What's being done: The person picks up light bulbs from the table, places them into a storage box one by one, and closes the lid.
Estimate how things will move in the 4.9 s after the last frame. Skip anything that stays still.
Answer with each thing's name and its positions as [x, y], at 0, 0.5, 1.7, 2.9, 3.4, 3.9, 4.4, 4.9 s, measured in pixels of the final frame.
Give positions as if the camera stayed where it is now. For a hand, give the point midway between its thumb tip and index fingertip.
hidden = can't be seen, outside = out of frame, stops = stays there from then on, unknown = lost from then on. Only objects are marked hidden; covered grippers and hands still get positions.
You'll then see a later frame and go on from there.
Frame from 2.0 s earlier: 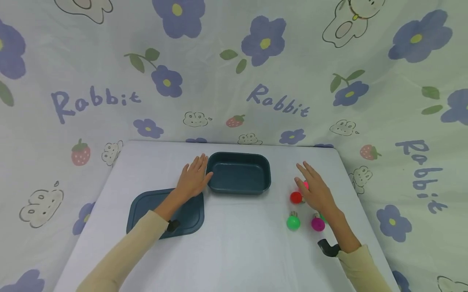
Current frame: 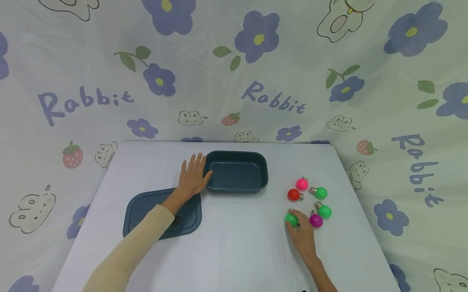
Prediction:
green light bulb: [291, 219] [288, 212] [264, 188] [233, 160] [226, 159] [222, 162] stops
right hand: [281, 218] [279, 212] [257, 189] [226, 159] [218, 158] [214, 161] stops

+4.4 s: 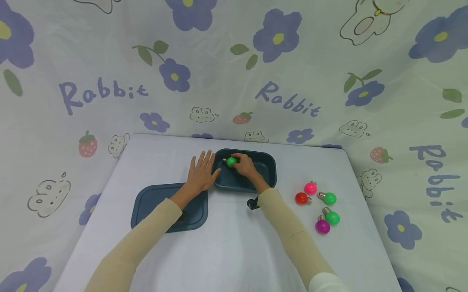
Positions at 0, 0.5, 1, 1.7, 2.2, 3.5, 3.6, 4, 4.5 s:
right hand: [223, 160] [223, 160] [225, 159] [241, 155] [254, 159] [311, 188] [313, 191] [317, 207] [319, 220]

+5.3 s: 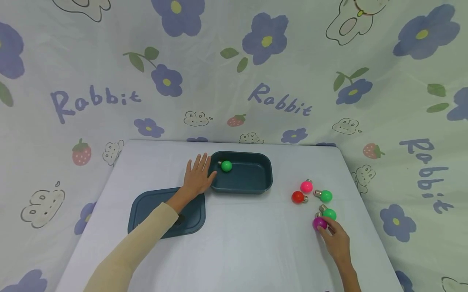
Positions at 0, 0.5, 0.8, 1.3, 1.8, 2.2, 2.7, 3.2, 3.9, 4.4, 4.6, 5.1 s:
purple light bulb: [320, 223] [319, 223] [318, 221] [313, 214] [302, 201] [292, 191] [278, 182] [264, 177] [247, 172] [244, 169] [242, 169] [240, 168]
right hand: [315, 224] [316, 225] [314, 224] [308, 217] [297, 204] [287, 194] [273, 184] [257, 178] [241, 172] [237, 168] stops

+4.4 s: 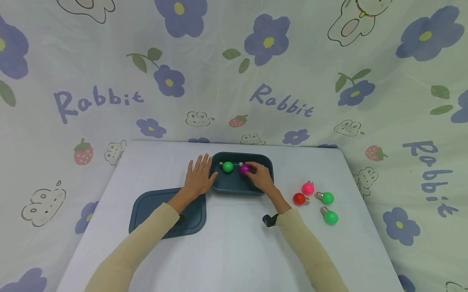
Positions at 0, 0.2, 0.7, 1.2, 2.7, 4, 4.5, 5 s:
right hand: [238, 168] [237, 168] [234, 168] [234, 167] [258, 171] [295, 198] stops

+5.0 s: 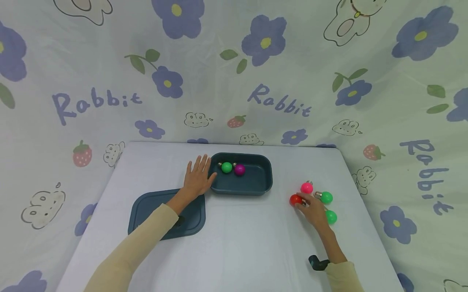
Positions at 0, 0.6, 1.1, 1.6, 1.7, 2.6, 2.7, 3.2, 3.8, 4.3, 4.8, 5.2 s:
red light bulb: [295, 200] [295, 200] [295, 197] [288, 187] [286, 185] [250, 175] [247, 174] [233, 174] [227, 175] stops
right hand: [291, 200] [289, 201] [289, 199] [282, 188] [279, 186] [242, 176] [238, 176] [226, 175] [219, 176] stops

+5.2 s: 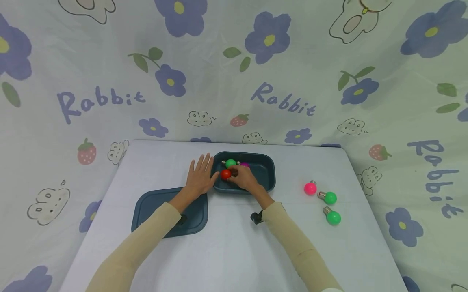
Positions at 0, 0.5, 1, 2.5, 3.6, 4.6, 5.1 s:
green light bulb: [333, 217] [333, 217] [333, 217] [333, 217] [333, 217] [328, 208] [302, 190]
right hand: [220, 174] [227, 170] [242, 171] [330, 202] [331, 219] [325, 209] [299, 192]

